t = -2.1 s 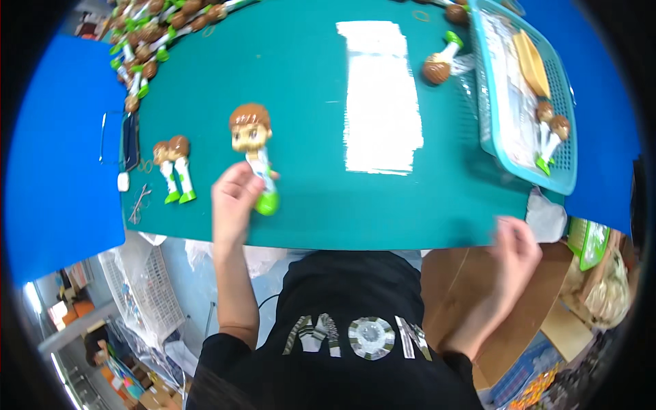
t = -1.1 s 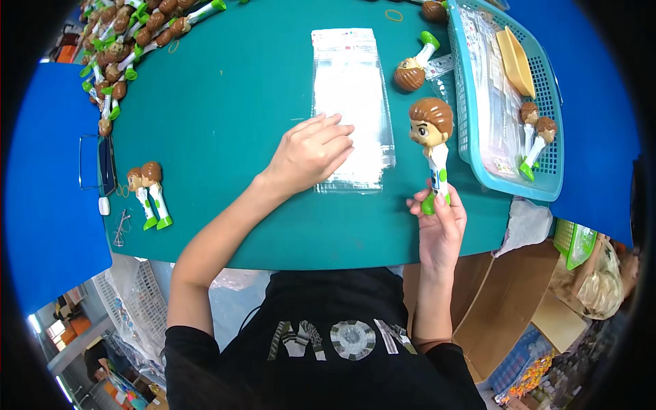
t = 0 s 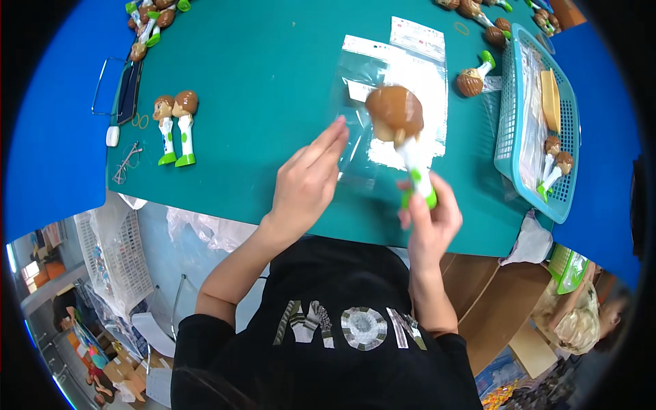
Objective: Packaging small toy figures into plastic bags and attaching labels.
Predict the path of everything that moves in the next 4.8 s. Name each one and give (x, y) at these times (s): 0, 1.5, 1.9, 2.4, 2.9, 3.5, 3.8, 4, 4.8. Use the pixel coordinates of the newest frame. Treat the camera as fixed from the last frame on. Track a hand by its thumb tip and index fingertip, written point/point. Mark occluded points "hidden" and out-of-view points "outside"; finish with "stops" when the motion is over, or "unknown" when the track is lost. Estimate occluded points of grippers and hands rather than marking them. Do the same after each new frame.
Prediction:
brown-haired toy figure with green base: (407, 143) (342, 121) (342, 113) (343, 103) (340, 106) (338, 107) stops
clear plastic bag with header and label: (361, 111) (338, 112) (340, 107) (338, 104) (339, 112) (336, 115) (336, 115) (334, 116) (330, 115)
left hand: (328, 163)/(343, 134) (338, 193)/(344, 159) (341, 190)/(349, 153) (337, 190)/(341, 155) (334, 193)/(332, 169) (312, 195)/(309, 169) (312, 195)/(310, 169) (311, 195)/(310, 169) (305, 173)/(288, 149)
right hand: (411, 191)/(413, 170) (376, 199)/(371, 186) (365, 199)/(364, 185) (358, 155)/(366, 141) (374, 200)/(370, 190) (328, 203)/(330, 195) (325, 203)/(329, 194) (326, 203)/(330, 196) (326, 208)/(327, 200)

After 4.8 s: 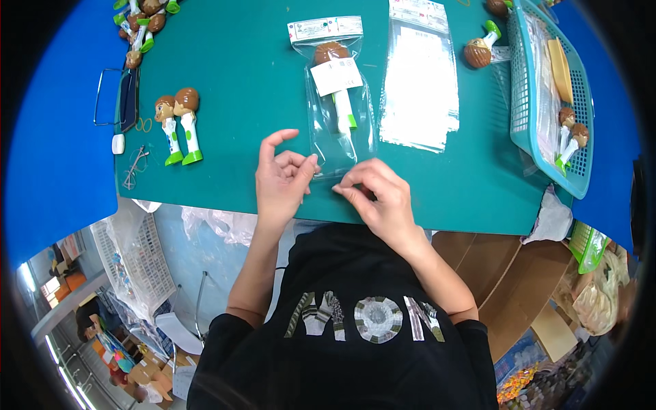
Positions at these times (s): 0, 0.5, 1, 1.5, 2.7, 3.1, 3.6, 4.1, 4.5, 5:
brown-haired toy figure with green base: (338, 86) (332, 83) (340, 88) (340, 88) (340, 88) (331, 84) (326, 89) (332, 112) (339, 130) (341, 129)
clear plastic bag with header and label: (336, 96) (331, 89) (336, 94) (336, 94) (336, 94) (333, 97) (329, 99) (333, 121) (339, 133) (341, 136)
left hand: (315, 158)/(296, 135) (313, 156)/(293, 134) (298, 160)/(283, 142) (260, 139)/(258, 131) (297, 158)/(304, 149) (304, 162)/(301, 153) (293, 154)/(287, 145) (308, 192)/(305, 181) (309, 204)/(311, 196) (324, 207)/(326, 206)
right hand: (340, 192)/(340, 184) (330, 183)/(329, 177) (496, 226)/(491, 219) (451, 202)/(450, 198) (399, 171)/(390, 165) (376, 160)/(374, 155) (370, 152)/(374, 140) (369, 193)/(374, 182) (377, 205)/(377, 198) (385, 200)/(386, 195)

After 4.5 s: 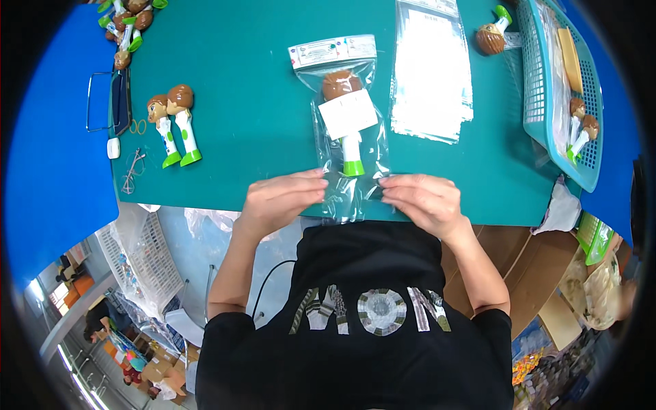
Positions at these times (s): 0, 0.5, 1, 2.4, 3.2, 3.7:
brown-haired toy figure with green base: (347, 122) (350, 121) (347, 126) (334, 163) (329, 163) (538, 250)
clear plastic bag with header and label: (346, 125) (350, 128) (349, 130) (330, 148) (327, 147) (540, 237)
left hand: (317, 201)/(320, 193) (334, 204)/(337, 203) (333, 210)/(321, 201) (317, 211)/(311, 217) (340, 234)/(330, 203) (330, 179)/(327, 164)
right hand: (389, 201)/(390, 193) (398, 196)/(400, 190) (396, 201)/(399, 195) (375, 207)/(384, 215) (355, 198)/(367, 192) (541, 283)/(537, 286)

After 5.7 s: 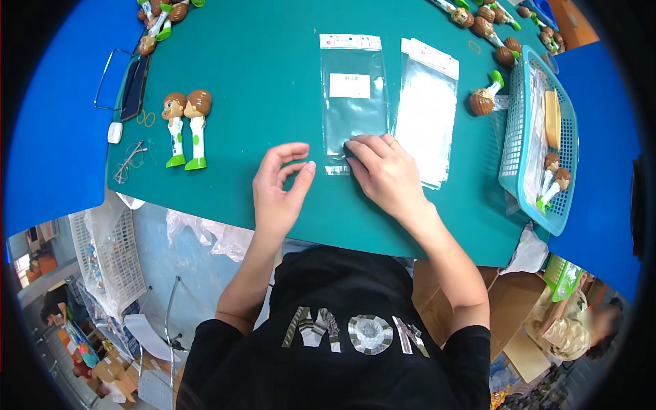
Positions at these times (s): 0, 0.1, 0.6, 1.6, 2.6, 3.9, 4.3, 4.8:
brown-haired toy figure with green base: (198, 127) (198, 127) (198, 127) (264, 100) (368, 191) (342, 117) stops
clear plastic bag with header and label: (354, 104) (355, 103) (357, 100) (359, 100) (346, 129) (337, 125) stops
left hand: (313, 166)/(305, 145) (322, 172)/(325, 161) (339, 170)/(342, 145) (334, 167)/(342, 146) (350, 203)/(361, 173) (313, 206)/(313, 196) (314, 198)/(326, 204) (323, 198)/(325, 206)
right hand: (359, 159)/(356, 147) (357, 153)/(353, 144) (359, 148)/(348, 131) (279, 147)/(282, 123) (374, 239)/(385, 224) (353, 208)/(353, 201) (335, 210)/(340, 203) (332, 214)/(337, 206)

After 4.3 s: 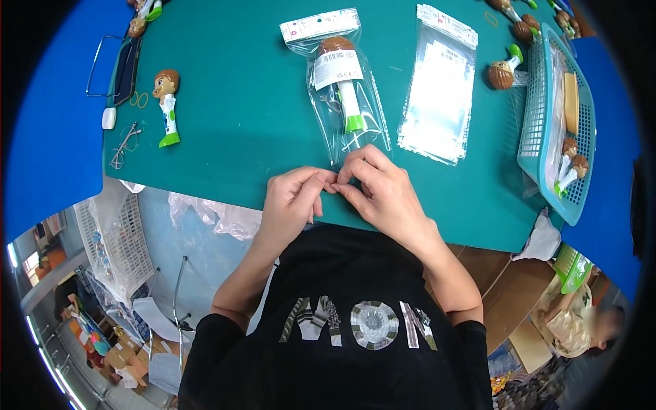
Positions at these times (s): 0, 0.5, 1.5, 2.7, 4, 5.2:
brown-haired toy figure with green base: (344, 85) (345, 84) (335, 88) (335, 88) (335, 141) (342, 166)
clear plastic bag with header and label: (341, 90) (341, 88) (330, 95) (330, 95) (332, 135) (337, 152)
left hand: (319, 174)/(333, 180) (328, 173)/(331, 182) (277, 161)/(278, 164) (290, 166)/(301, 163) (309, 207)/(306, 203) (318, 230)/(310, 227)
right hand: (342, 187)/(347, 179) (338, 191)/(344, 183) (493, 309)/(492, 311) (366, 171)/(359, 168) (367, 212)/(370, 203) (378, 218)/(380, 217)

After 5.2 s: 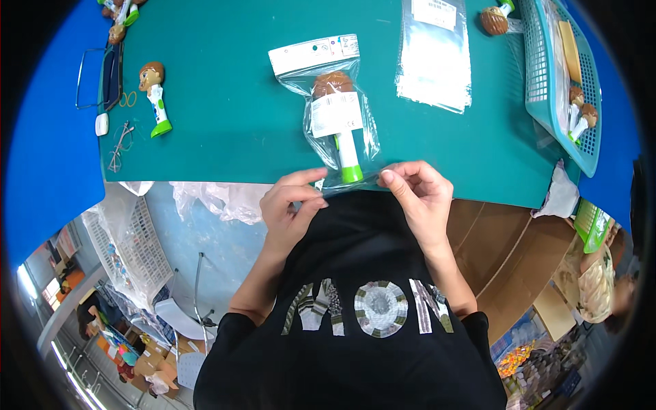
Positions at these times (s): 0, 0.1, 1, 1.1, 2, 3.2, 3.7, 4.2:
brown-haired toy figure with green base: (341, 126) (344, 127) (343, 130) (341, 130) (340, 129) (340, 141) (337, 139) (335, 137)
clear plastic bag with header and label: (334, 113) (336, 116) (334, 118) (333, 117) (334, 120) (333, 130) (329, 126) (330, 136)
left hand: (324, 197)/(315, 195) (327, 206)/(318, 201) (317, 196)/(317, 188) (314, 183)/(304, 165) (335, 229)/(334, 199) (322, 216)/(313, 214) (329, 220)/(319, 205) (331, 209)/(324, 183)
right hand: (387, 177)/(390, 176) (387, 178)/(391, 178) (389, 179)/(394, 181) (389, 180)/(394, 182) (392, 178)/(395, 183) (380, 181)/(386, 189) (384, 194)/(391, 193) (388, 198)/(393, 190)

